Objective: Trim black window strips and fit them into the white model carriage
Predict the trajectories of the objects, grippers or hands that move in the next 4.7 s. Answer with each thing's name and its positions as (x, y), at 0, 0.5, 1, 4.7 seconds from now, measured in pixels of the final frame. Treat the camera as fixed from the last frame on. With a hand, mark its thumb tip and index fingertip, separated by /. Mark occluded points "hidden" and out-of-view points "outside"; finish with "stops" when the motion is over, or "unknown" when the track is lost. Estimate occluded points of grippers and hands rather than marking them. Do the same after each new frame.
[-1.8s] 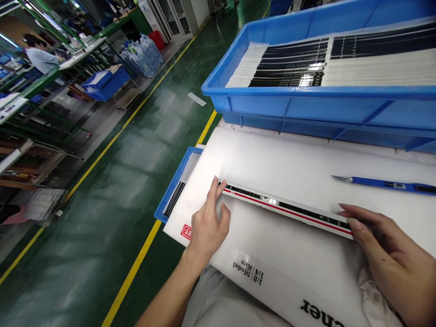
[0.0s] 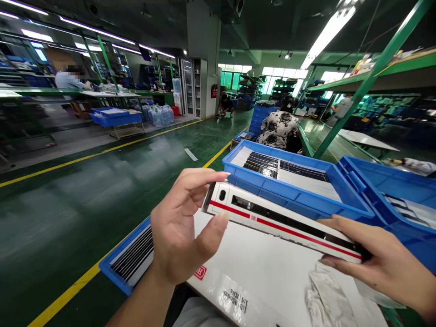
white model carriage with red stripe: (281, 223) (293, 232) (296, 235) (258, 246)
left hand: (230, 213)/(230, 182) (252, 216)/(256, 186) (267, 211)/(272, 190) (251, 172)/(255, 170)
right hand: (319, 253)/(313, 226) (332, 251)/(328, 230) (327, 255)/(323, 238) outside/(271, 274)

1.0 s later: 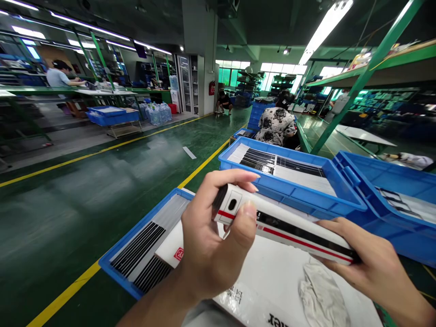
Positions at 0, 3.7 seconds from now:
white model carriage with red stripe: (283, 227) (248, 239)
left hand: (251, 203)/(255, 182) (242, 167)/(246, 165)
right hand: (316, 247)/(313, 230) outside/(262, 267)

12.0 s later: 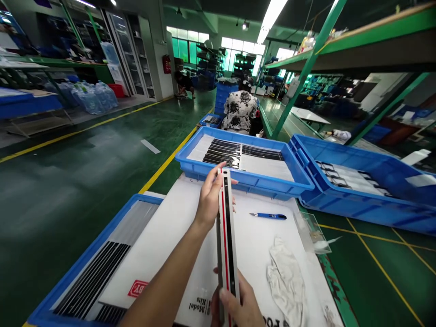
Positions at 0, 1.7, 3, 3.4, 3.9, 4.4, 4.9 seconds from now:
white model carriage with red stripe: (227, 238) (225, 232) (238, 227) (233, 227) (219, 227) (209, 225) (212, 225)
left hand: (225, 172)/(226, 161) (223, 190)/(225, 177) (235, 183)/(236, 174) (228, 187)/(217, 175) (210, 203)/(195, 200) (204, 204)/(205, 198) (204, 206)/(208, 203)
right hand: (218, 286)/(216, 271) (232, 222)/(231, 223) (246, 213)/(240, 219) (226, 234)/(230, 200) (214, 236)/(222, 210) (205, 242)/(211, 216) (209, 240)/(216, 216)

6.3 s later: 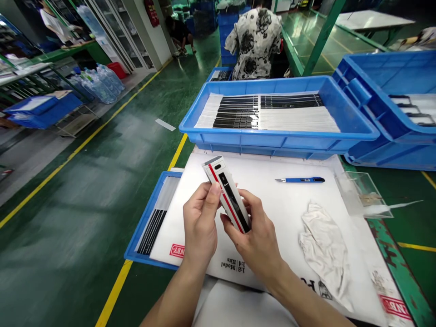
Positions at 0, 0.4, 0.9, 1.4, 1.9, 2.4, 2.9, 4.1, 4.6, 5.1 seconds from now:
white model carriage with red stripe: (232, 202) (235, 199) (233, 200) (231, 200) (216, 210) (216, 215) (218, 215) (201, 207) (209, 206) (210, 204)
left hand: (218, 182)/(227, 177) (219, 186)/(233, 187) (220, 187)/(229, 183) (218, 187)/(227, 185) (151, 194)/(195, 175) (149, 198)/(193, 206) (152, 201)/(193, 205) (125, 190)/(142, 191) (144, 179)/(155, 185) (146, 179)/(165, 183)
right hand: (230, 217)/(235, 192) (231, 217)/(237, 192) (230, 218)/(235, 192) (230, 217)/(234, 192) (233, 212)/(220, 195) (225, 237)/(220, 222) (223, 232)/(219, 222) (272, 230)/(278, 222) (272, 233)/(282, 228) (269, 233)/(279, 231)

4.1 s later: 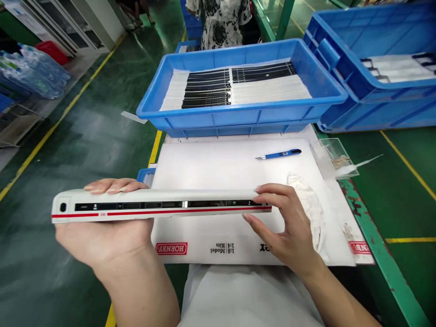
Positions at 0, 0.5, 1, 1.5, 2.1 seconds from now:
white model carriage with red stripe: (167, 203) (178, 199) (181, 198) (190, 193) (190, 193)
left hand: (55, 202)/(85, 198) (86, 183)/(104, 188) (90, 183)/(119, 183) (118, 176)/(134, 177) (122, 183)/(138, 180)

